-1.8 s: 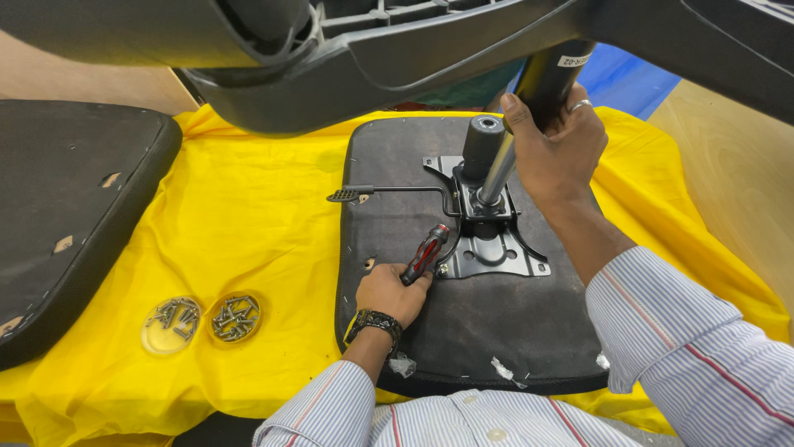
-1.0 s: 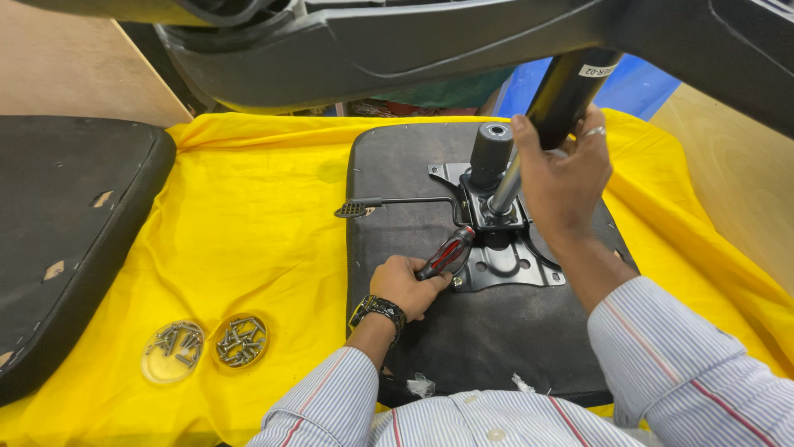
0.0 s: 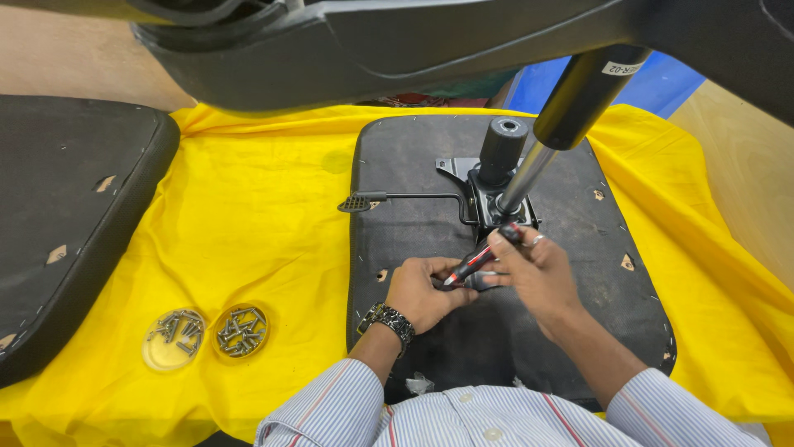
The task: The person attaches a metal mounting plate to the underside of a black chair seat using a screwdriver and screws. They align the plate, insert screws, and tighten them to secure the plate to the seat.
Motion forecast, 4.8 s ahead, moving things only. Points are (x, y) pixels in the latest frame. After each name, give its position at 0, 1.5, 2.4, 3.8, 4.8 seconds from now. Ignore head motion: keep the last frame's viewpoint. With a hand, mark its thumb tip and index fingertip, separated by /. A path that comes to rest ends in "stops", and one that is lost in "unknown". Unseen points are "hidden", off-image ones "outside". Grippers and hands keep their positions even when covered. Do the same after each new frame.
red and black screwdriver: (475, 262) (491, 223) stops
left hand: (473, 296)/(467, 271) (469, 282)/(460, 269) stops
right hand: (494, 238)/(491, 239) (488, 220)/(509, 174) (490, 221)/(523, 178) (499, 212)/(528, 172) (488, 221)/(524, 173)

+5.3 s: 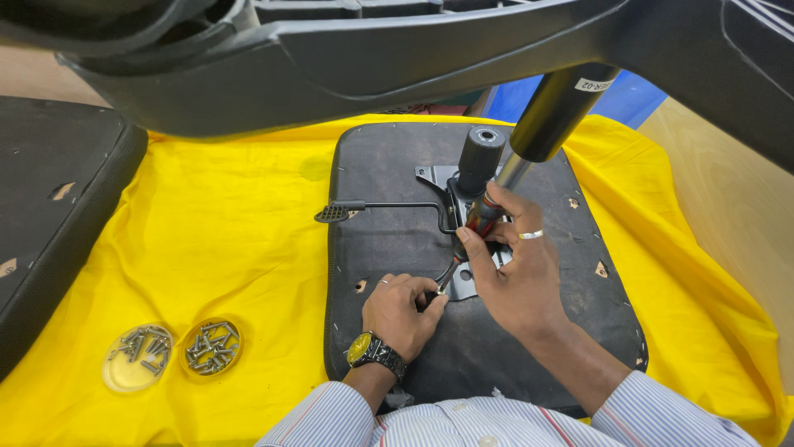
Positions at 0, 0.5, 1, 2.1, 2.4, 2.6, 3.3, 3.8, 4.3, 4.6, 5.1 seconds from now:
right hand: (463, 237)/(494, 189) (457, 236)/(486, 190) (454, 237)/(482, 190) (457, 235)/(482, 193) (453, 237)/(482, 195) (456, 235)/(482, 192) (455, 232)/(483, 196) (450, 238)/(475, 198) (449, 235)/(475, 194) stops

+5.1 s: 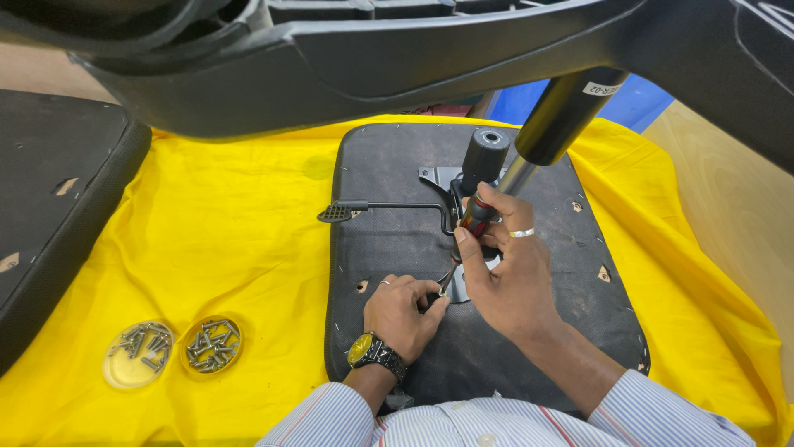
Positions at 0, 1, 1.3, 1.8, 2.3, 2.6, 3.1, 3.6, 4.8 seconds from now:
right hand: (456, 234)/(483, 191) (462, 242)/(496, 202) (468, 234)/(497, 195) (473, 233)/(503, 195) (466, 236)/(498, 198) (473, 229)/(501, 191) (463, 233)/(488, 195) (463, 235)/(495, 196) (460, 238)/(487, 199)

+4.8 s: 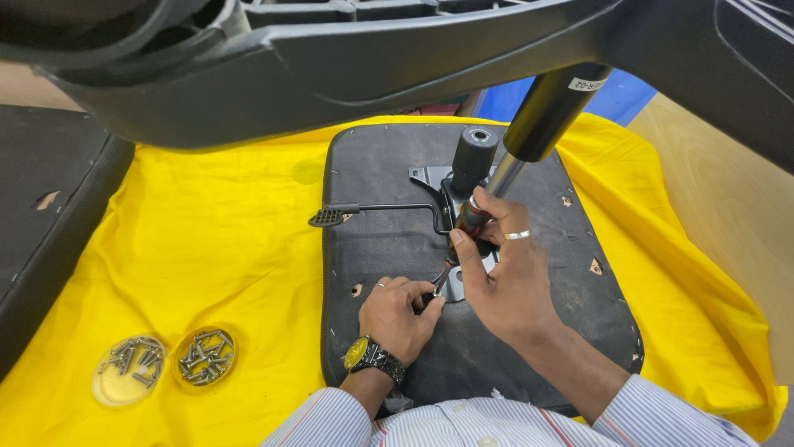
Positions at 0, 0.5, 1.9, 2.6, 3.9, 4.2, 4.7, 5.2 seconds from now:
right hand: (453, 238)/(478, 198) (462, 243)/(491, 200) (452, 245)/(474, 206) (449, 249)/(474, 210) (444, 252)/(465, 220) (443, 251)/(466, 216) (442, 251)/(469, 212) (451, 247)/(473, 209)

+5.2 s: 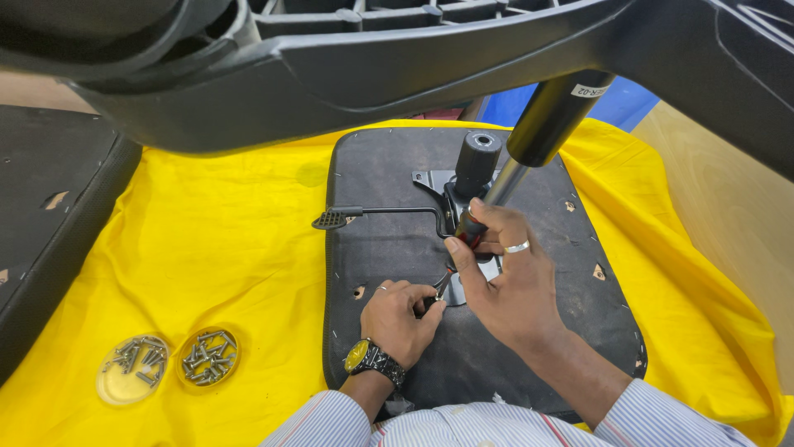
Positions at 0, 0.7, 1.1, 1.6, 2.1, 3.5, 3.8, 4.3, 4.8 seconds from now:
right hand: (453, 248)/(475, 212) (445, 244)/(470, 207) (439, 245)/(461, 207) (442, 244)/(460, 203) (444, 246)/(465, 207) (448, 244)/(471, 206) (440, 248)/(462, 211) (441, 244)/(462, 203) (443, 246)/(463, 203)

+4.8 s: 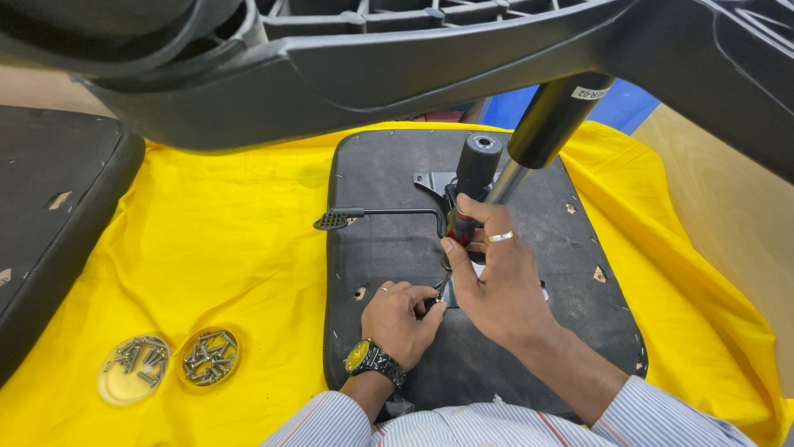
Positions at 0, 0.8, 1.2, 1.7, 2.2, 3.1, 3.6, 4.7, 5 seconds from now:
right hand: (444, 246)/(464, 203) (447, 244)/(464, 197) (444, 246)/(461, 200) (442, 250)/(457, 204) (438, 249)/(456, 207) (437, 256)/(456, 217) (446, 250)/(468, 206) (455, 248)/(479, 211) (456, 249)/(470, 209)

